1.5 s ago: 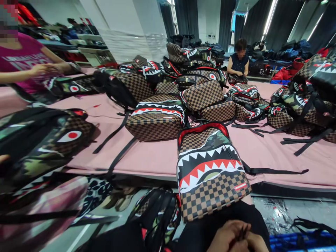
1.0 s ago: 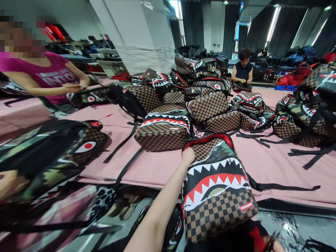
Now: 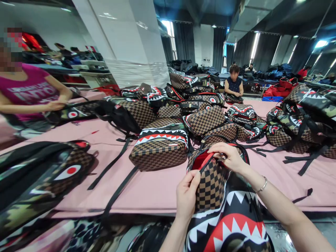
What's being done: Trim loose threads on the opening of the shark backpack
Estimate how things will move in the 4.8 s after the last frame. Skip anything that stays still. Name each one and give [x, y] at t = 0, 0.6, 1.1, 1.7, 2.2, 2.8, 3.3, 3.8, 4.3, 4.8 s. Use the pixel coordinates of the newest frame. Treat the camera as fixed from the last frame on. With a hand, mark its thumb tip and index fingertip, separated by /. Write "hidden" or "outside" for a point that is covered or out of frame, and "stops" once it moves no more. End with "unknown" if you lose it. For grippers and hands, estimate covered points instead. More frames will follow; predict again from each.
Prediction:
checkered shark-mouth backpack with red lining: [226, 210] [235, 218] [240, 221] [240, 215] [237, 212] stops
small thread snips with red cloth scrap: [221, 156] [232, 156] [244, 175] [241, 165] [247, 171] [235, 169] [241, 169] [243, 169] [242, 168] [241, 167]
left hand: [199, 174]/[202, 175] [222, 166]/[222, 171] [225, 171]/[223, 177] [232, 164]/[231, 165] [225, 167]/[225, 167] [226, 170]/[224, 173] [228, 169]/[227, 172] stops
right hand: [215, 154]/[208, 152] [225, 156]/[226, 162] [233, 170]/[229, 169] [237, 160]/[235, 165] [240, 173]/[241, 164] [240, 172]/[236, 168] [241, 169]/[238, 167] stops

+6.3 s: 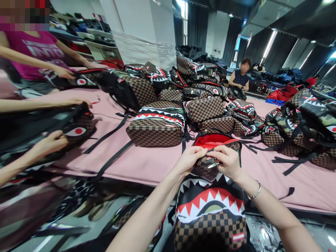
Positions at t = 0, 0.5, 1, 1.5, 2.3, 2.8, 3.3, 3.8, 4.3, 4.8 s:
small thread snips with red cloth scrap: [214, 164] [225, 145] [222, 155] [219, 155] [220, 154] [207, 161] [216, 149] [223, 149] [215, 155] [216, 154]
right hand: [213, 157]/[208, 155] [222, 149]/[223, 142] [220, 154]/[219, 153] [219, 153]/[219, 155] [219, 152]/[218, 153] [207, 156]/[201, 157] [210, 149]/[209, 154] [220, 152]/[219, 148] [215, 154]/[215, 152] [214, 153]/[214, 153]

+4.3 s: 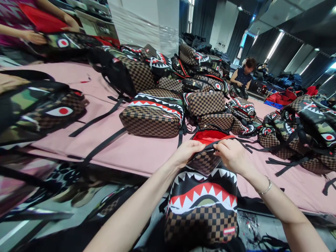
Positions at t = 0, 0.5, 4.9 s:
checkered shark-mouth backpack with red lining: [203, 186] [203, 186] [223, 159]
left hand: [208, 148]/[204, 152] [209, 149]/[205, 153] [161, 185]/[165, 177]

